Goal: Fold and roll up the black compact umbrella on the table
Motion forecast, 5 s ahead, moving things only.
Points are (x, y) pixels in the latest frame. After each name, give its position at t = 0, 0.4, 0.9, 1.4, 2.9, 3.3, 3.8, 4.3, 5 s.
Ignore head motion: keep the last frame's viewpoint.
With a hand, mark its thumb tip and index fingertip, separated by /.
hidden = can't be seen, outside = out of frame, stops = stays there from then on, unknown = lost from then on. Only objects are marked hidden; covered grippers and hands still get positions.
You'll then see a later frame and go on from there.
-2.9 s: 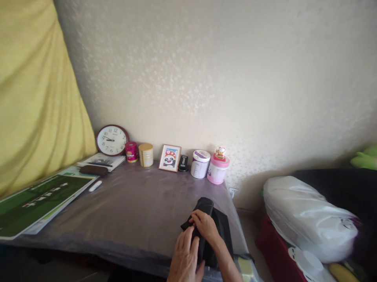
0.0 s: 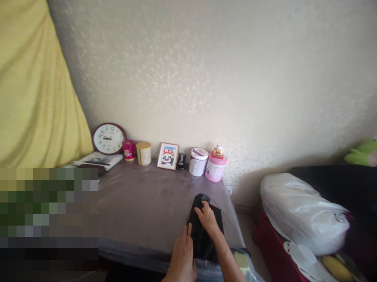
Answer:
left hand: (187, 265)/(190, 227) (188, 262)/(186, 221) (195, 254)/(191, 230) (191, 255)/(192, 226) (187, 261)/(189, 224) (186, 262)/(189, 226) (185, 261)/(188, 226) (187, 259)/(189, 233) (189, 257)/(184, 223)

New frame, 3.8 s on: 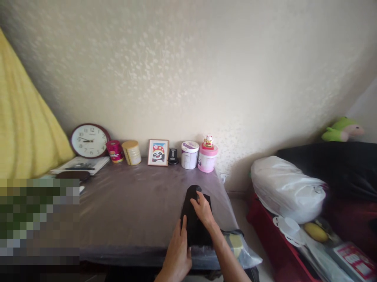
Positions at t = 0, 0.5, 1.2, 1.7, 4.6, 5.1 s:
right hand: (193, 198)/(195, 191) (188, 201)/(191, 195) (185, 201)/(187, 200) (186, 204)/(181, 200) (191, 202)/(195, 196) (193, 201)/(194, 195)

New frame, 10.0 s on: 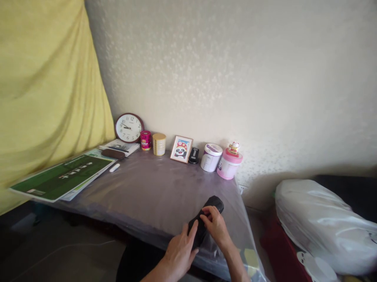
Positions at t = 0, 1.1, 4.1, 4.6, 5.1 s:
black compact umbrella: (202, 222) (202, 222) (214, 215) (214, 213) (215, 219)
left hand: (190, 249)/(196, 222) (180, 255)/(192, 223) (195, 240)/(203, 210) (197, 241)/(201, 210) (196, 242)/(208, 226)
right hand: (203, 214)/(203, 211) (234, 231)/(232, 227) unknown

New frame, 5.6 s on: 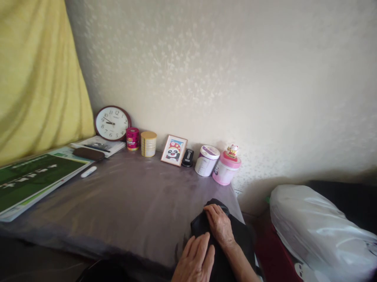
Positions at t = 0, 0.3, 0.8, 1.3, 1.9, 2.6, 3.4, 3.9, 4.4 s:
left hand: (203, 267)/(211, 246) (194, 258)/(208, 240) (194, 259)/(208, 240) outside/(207, 240) outside/(205, 240) outside/(199, 243) (198, 266)/(206, 243) (195, 267)/(203, 236) (197, 272)/(202, 236)
right hand: (208, 209)/(203, 210) (207, 219)/(201, 218) (216, 200)/(211, 202) (251, 240)/(246, 238) (233, 232)/(227, 220) (207, 218)/(206, 213) (203, 232)/(197, 228) (212, 201)/(207, 202) (228, 209)/(225, 204)

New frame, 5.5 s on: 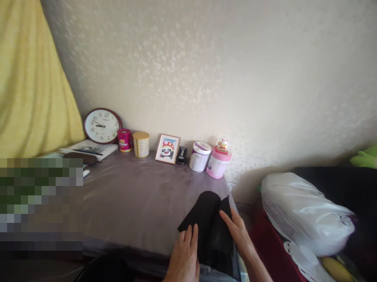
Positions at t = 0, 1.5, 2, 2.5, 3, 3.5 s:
left hand: (191, 264)/(196, 226) (201, 253)/(201, 233) (200, 254)/(202, 226) (190, 266)/(200, 227) (188, 267)/(198, 226) (189, 270)/(198, 226)
right hand: (223, 210)/(219, 204) (195, 214)/(189, 216) (203, 199)/(197, 198) (233, 205)/(231, 203) (235, 218)/(235, 217) (223, 209)/(220, 210)

